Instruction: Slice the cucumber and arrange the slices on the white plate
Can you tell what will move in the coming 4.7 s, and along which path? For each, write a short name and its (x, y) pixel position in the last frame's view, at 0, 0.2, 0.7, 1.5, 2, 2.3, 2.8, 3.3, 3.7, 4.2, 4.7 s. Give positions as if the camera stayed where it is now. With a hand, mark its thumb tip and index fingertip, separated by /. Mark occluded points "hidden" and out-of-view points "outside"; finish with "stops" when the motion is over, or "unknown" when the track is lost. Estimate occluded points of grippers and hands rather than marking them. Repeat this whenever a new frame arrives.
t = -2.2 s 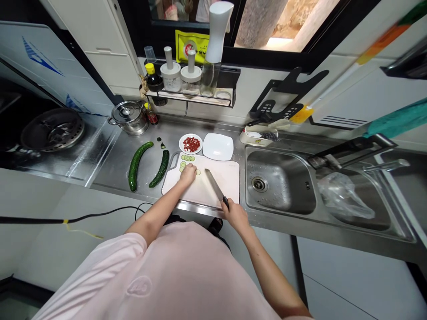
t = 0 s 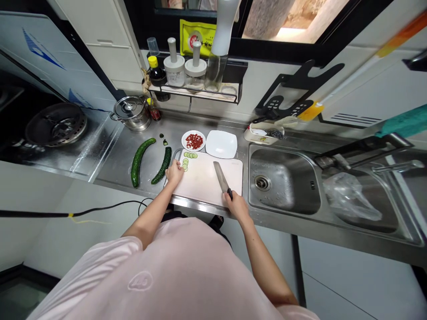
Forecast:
kitchen knife with black handle: (222, 180) (222, 180) (223, 180) (222, 179) (222, 179) (222, 179) (221, 180) (215, 184) (213, 186) stops
round cucumber slice: (195, 156) (195, 156) (195, 156) (195, 156) (196, 156) (197, 157) (202, 167) stops
left hand: (180, 169)/(180, 164) (180, 168)/(179, 165) (180, 169)/(180, 164) (193, 158)/(193, 154) (193, 158)/(194, 155) (193, 157)/(195, 155) (202, 167)/(202, 164) stops
right hand: (226, 194)/(229, 197) (226, 194)/(229, 197) (226, 193)/(229, 196) (226, 193)/(229, 196) (225, 193)/(229, 196) (226, 194)/(229, 197) (226, 193)/(229, 196) (219, 197)/(223, 199) (218, 199)/(222, 201) (218, 200)/(222, 201) (218, 203)/(221, 203)

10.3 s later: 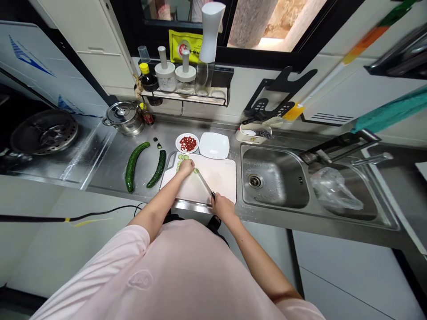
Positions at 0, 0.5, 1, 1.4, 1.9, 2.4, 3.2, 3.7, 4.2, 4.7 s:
kitchen knife with black handle: (206, 185) (209, 190) (221, 183) (219, 181) (219, 181) (219, 181) (218, 180) (218, 180) (217, 179) (213, 182)
round cucumber slice: (196, 171) (196, 170) (197, 170) (193, 173) (179, 174) (179, 173) hidden hidden (178, 174) (178, 174)
round cucumber slice: (186, 157) (186, 157) (186, 157) (186, 157) (186, 157) (186, 157) (186, 157) (188, 159) (198, 171) (197, 171)
left hand: (193, 168)/(194, 167) (194, 169)/(196, 167) (195, 170)/(196, 170) (192, 172)/(191, 171) (177, 174)/(177, 172) (177, 173)/(178, 170) (186, 160)/(186, 156) (185, 160)/(187, 157) (196, 172)/(197, 169) (194, 170)/(195, 168)
right hand: (213, 198)/(216, 199) (217, 205)/(220, 206) (225, 198)/(229, 201) (223, 196)/(227, 198) (223, 195)/(227, 198) (223, 195)/(227, 197) (223, 195)/(227, 198) (223, 195)/(227, 198) (222, 194)/(226, 196) (219, 196)/(222, 198)

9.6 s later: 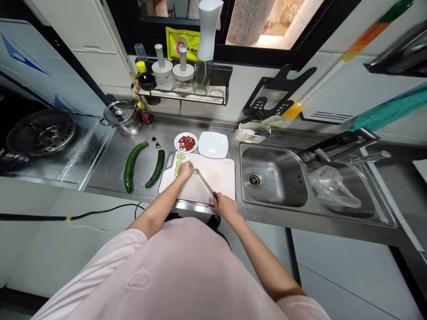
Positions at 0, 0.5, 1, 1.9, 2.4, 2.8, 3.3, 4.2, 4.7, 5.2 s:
kitchen knife with black handle: (207, 185) (208, 185) (207, 184) (207, 185) (207, 185) (207, 184) (209, 187) (210, 190) (217, 182) (218, 180)

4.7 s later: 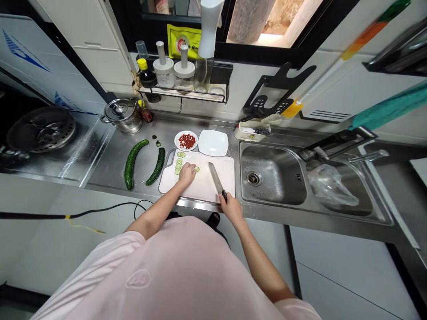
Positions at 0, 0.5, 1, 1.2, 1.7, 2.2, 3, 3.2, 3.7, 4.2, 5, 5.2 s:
kitchen knife with black handle: (217, 180) (218, 178) (217, 177) (217, 177) (217, 177) (217, 176) (216, 177) (216, 176) (217, 176) (216, 176) (209, 183) (209, 183)
round cucumber slice: (197, 169) (197, 169) (197, 168) (197, 169) (192, 173) (177, 175) stops
round cucumber slice: (183, 155) (183, 155) (183, 155) (183, 155) (183, 155) (183, 155) (183, 155) (183, 155) (183, 155) (197, 167) stops
left hand: (195, 170)/(196, 165) (196, 169)/(196, 166) (196, 169)/(196, 167) (196, 169)/(196, 167) (192, 173)/(192, 171) (176, 174)/(174, 173) (179, 162)/(180, 158) (182, 158)/(181, 154) (181, 156)/(182, 155) (195, 167)/(196, 164) stops

